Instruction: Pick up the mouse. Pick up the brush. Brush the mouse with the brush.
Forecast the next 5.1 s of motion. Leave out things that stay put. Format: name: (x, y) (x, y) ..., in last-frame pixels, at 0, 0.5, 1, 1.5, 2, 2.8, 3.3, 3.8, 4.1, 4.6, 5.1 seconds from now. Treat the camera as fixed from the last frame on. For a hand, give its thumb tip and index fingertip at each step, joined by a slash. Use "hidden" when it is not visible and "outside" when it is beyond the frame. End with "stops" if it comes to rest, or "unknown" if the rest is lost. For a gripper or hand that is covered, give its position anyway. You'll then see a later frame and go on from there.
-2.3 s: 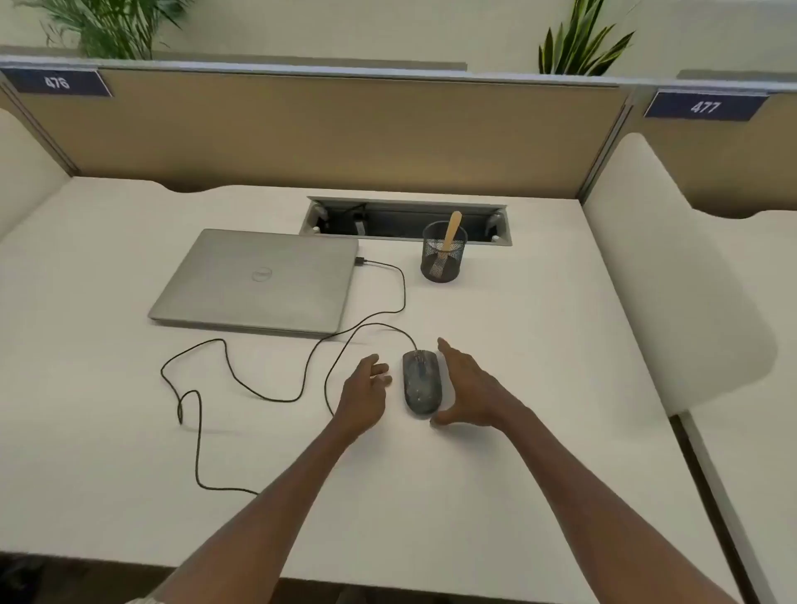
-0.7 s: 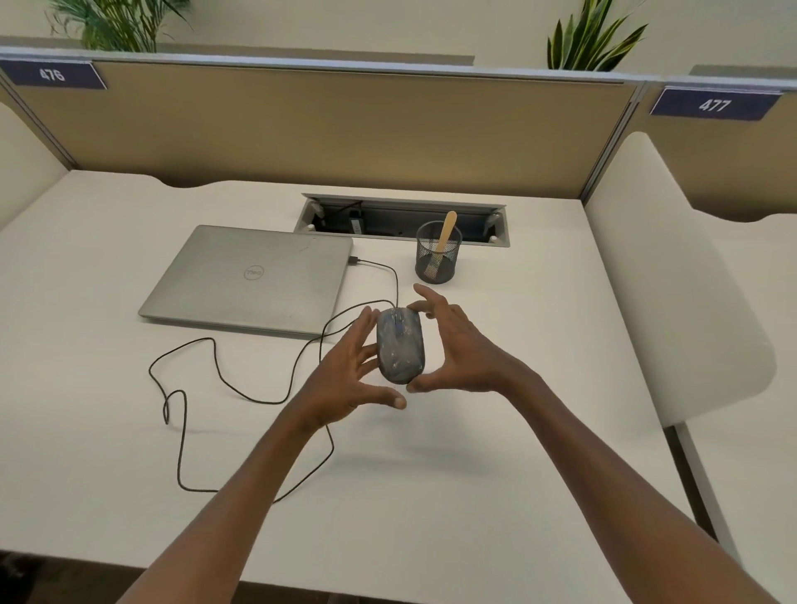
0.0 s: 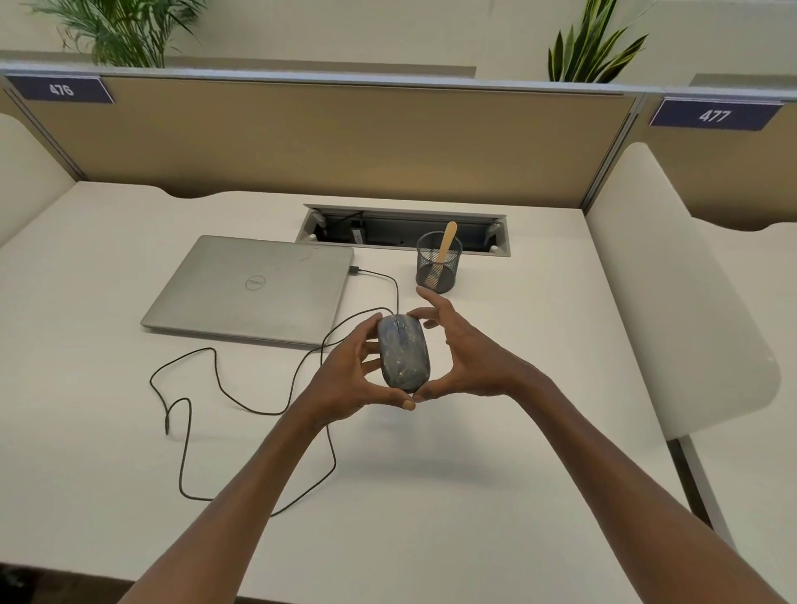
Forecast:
dark gray wired mouse: (403, 352) (399, 346) (388, 333) (388, 325) (394, 334) (311, 468) outside outside outside outside outside
small wooden-handled brush: (442, 255) (442, 255) (442, 255) (442, 254) (438, 246) (444, 298) (392, 469) outside outside outside outside
left hand: (411, 411)/(392, 323) (407, 401)/(387, 316) (400, 385)/(374, 304) (403, 376)/(370, 297) (410, 386)/(374, 305) (327, 545)/(297, 406) outside/(198, 550) outside outside outside outside
right hand: (410, 394)/(416, 291) (407, 388)/(411, 287) (439, 267)/(452, 254) (440, 236)/(452, 234) (440, 222)/(445, 236) (457, 291)/(462, 287) (390, 462)/(423, 429) outside outside outside outside

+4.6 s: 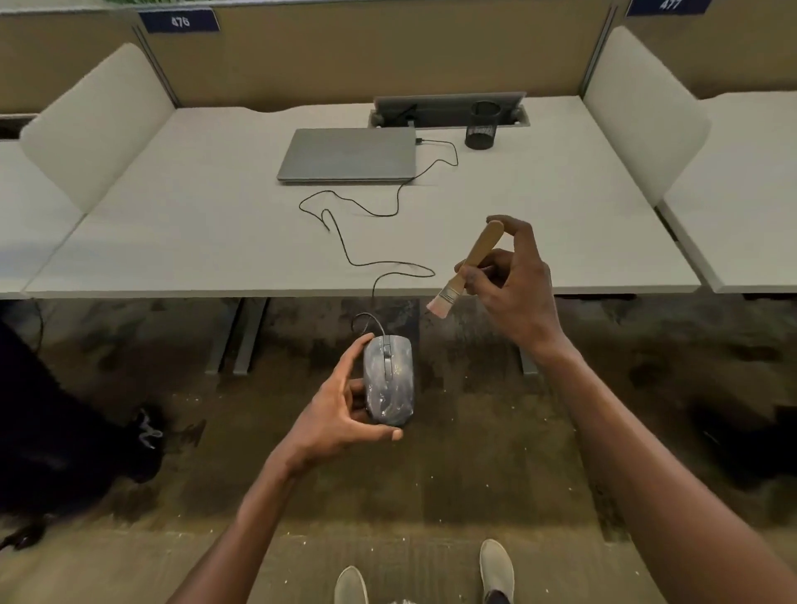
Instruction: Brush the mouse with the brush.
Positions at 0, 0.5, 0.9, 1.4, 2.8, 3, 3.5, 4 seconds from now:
dark gray wired mouse: (389, 380) (372, 395) (393, 400) (389, 404) (384, 374) (387, 377) (387, 385) (391, 393)
small wooden-handled brush: (467, 269) (420, 304) (424, 317) (417, 311) (407, 321) (409, 314) (412, 302) (404, 308)
left hand: (398, 442)/(374, 339) (369, 454)/(358, 348) (388, 460)/(378, 353) (386, 465)/(372, 355) (387, 430)/(366, 334) (390, 432)/(368, 335) (389, 441)/(368, 340) (392, 453)/(371, 346)
right hand: (459, 269)/(490, 221) (414, 305)/(440, 242) (421, 315)/(435, 256) (413, 311)/(426, 247) (403, 323)/(412, 257) (404, 318)/(412, 253) (407, 303)/(421, 241) (400, 309)/(411, 240)

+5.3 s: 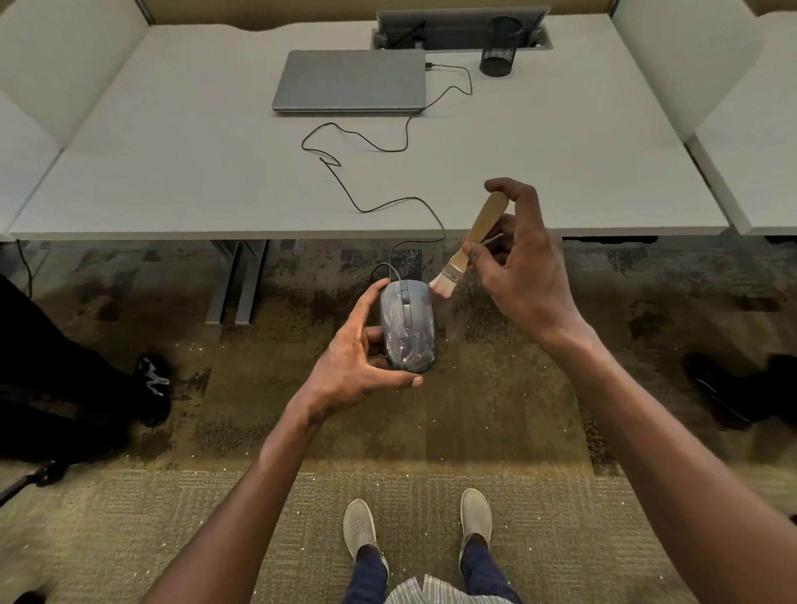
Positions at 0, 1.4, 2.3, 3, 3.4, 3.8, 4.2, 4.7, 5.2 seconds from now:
dark gray wired mouse: (408, 325) (404, 307) (396, 303) (400, 309) (400, 316) (398, 318) (390, 304) stops
small wooden-handled brush: (471, 244) (458, 252) (475, 273) (455, 299) (455, 254) (468, 248) (451, 292) (455, 300) (470, 272)
left hand: (415, 386)/(386, 282) (422, 359)/(379, 269) (418, 356)/(370, 265) (425, 369)/(374, 273) (420, 376)/(372, 278) (416, 378)/(374, 277) (414, 363)/(365, 268) stops
right hand: (467, 245)/(494, 185) (454, 258)/(477, 214) (472, 276)/(497, 237) (451, 302)/(465, 258) (450, 257)/(474, 212) (464, 245)/(487, 206) (448, 291)/(465, 255) (452, 301)/(469, 265) (463, 276)/(485, 238)

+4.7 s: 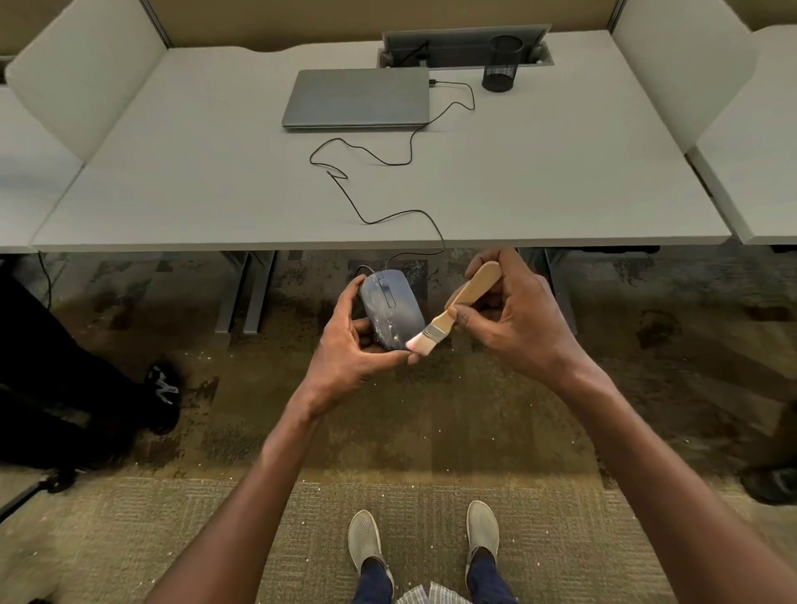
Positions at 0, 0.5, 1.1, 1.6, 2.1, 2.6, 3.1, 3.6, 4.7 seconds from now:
dark gray wired mouse: (392, 310) (392, 313) (392, 318) (392, 324) (397, 330) (404, 337) (404, 339) (399, 332) (401, 309)
small wooden-handled brush: (455, 308) (468, 280) (431, 271) (434, 262) (438, 239) (435, 232) (433, 232) (448, 246) (454, 285)
left hand: (416, 365)/(364, 277) (413, 369)/(366, 278) (410, 375)/(367, 280) (401, 384)/(370, 283) (397, 390)/(376, 284) (402, 396)/(384, 289) (401, 398)/(386, 289) (401, 393)/(379, 286) (399, 370)/(384, 259)
right hand: (451, 309)/(467, 274) (462, 285)/(483, 248) (430, 276)/(438, 219) (436, 263)/(437, 211) (440, 240)/(445, 174) (433, 230)/(444, 165) (429, 231)/(433, 164) (447, 241)/(462, 188) (444, 269)/(433, 260)

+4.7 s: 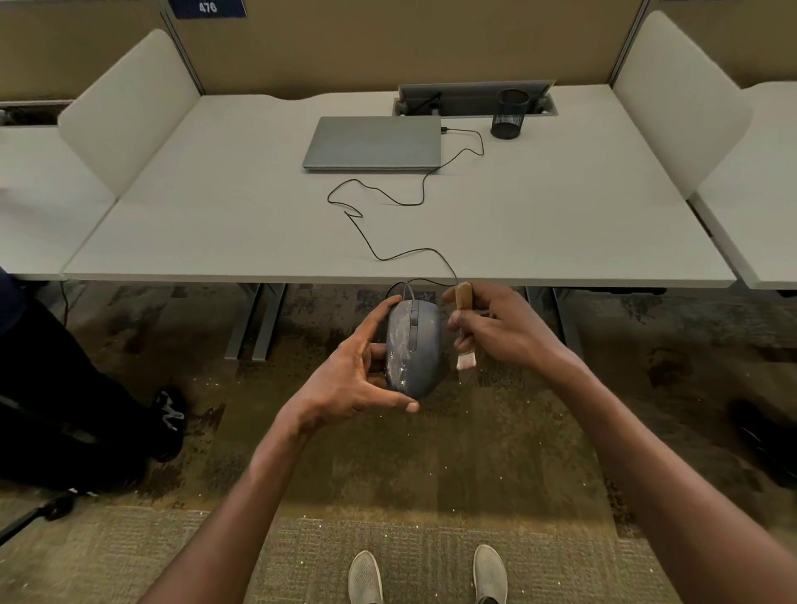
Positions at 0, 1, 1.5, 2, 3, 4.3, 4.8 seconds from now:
dark gray wired mouse: (413, 349) (421, 331) (414, 311) (406, 312) (428, 334) (425, 341) (416, 351)
small wooden-handled brush: (464, 326) (455, 340) (448, 335) (466, 342) (394, 299) (410, 269) (426, 279)
left hand: (410, 409)/(399, 300) (429, 396)/(391, 300) (420, 355)/(377, 308) (401, 351)/(366, 305) (425, 371)/(393, 324) (418, 385)/(391, 329) (412, 388)/(385, 338)
right hand: (456, 311)/(445, 302) (451, 298)/(443, 316) (456, 292)/(445, 310) (474, 305)/(462, 319) (385, 289)/(397, 281) (405, 249)/(417, 247) (424, 266)/(434, 262)

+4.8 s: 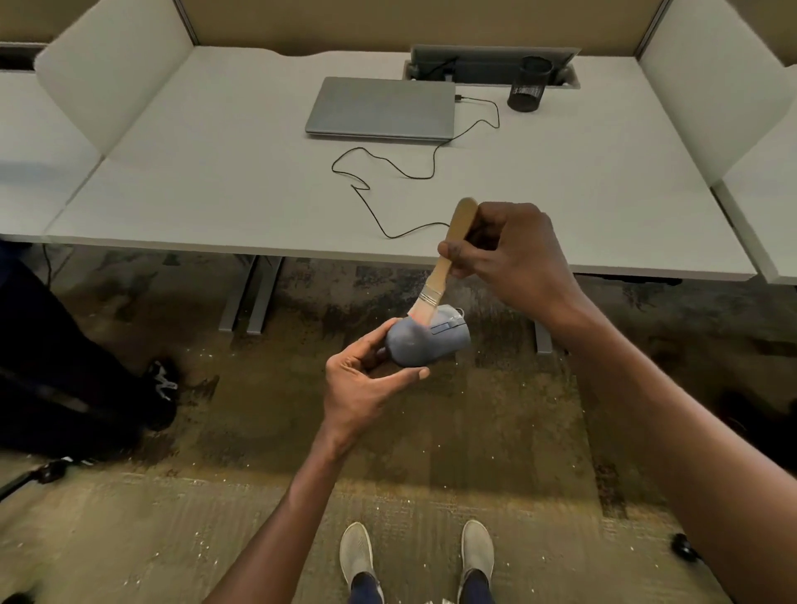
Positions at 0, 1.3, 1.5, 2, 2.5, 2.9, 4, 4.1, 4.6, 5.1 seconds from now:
small wooden-handled brush: (445, 260) (432, 283) (449, 262) (448, 261) (452, 265) (470, 261) (483, 269) (480, 274) (470, 262) (482, 254)
left hand: (422, 375)/(395, 322) (427, 384)/(401, 327) (428, 391)/(402, 332) (420, 390)/(396, 330) (413, 384)/(386, 329) (412, 382)/(385, 326) (411, 391)/(383, 333) stops
right hand: (444, 246)/(453, 242) (428, 267)/(437, 264) (447, 245)/(458, 244) (448, 244)/(455, 243) (456, 251)/(462, 247) (473, 247)/(478, 243) (489, 257)/(491, 254) (488, 259)/(490, 257) (476, 248)/(482, 239) (485, 237)/(496, 234)

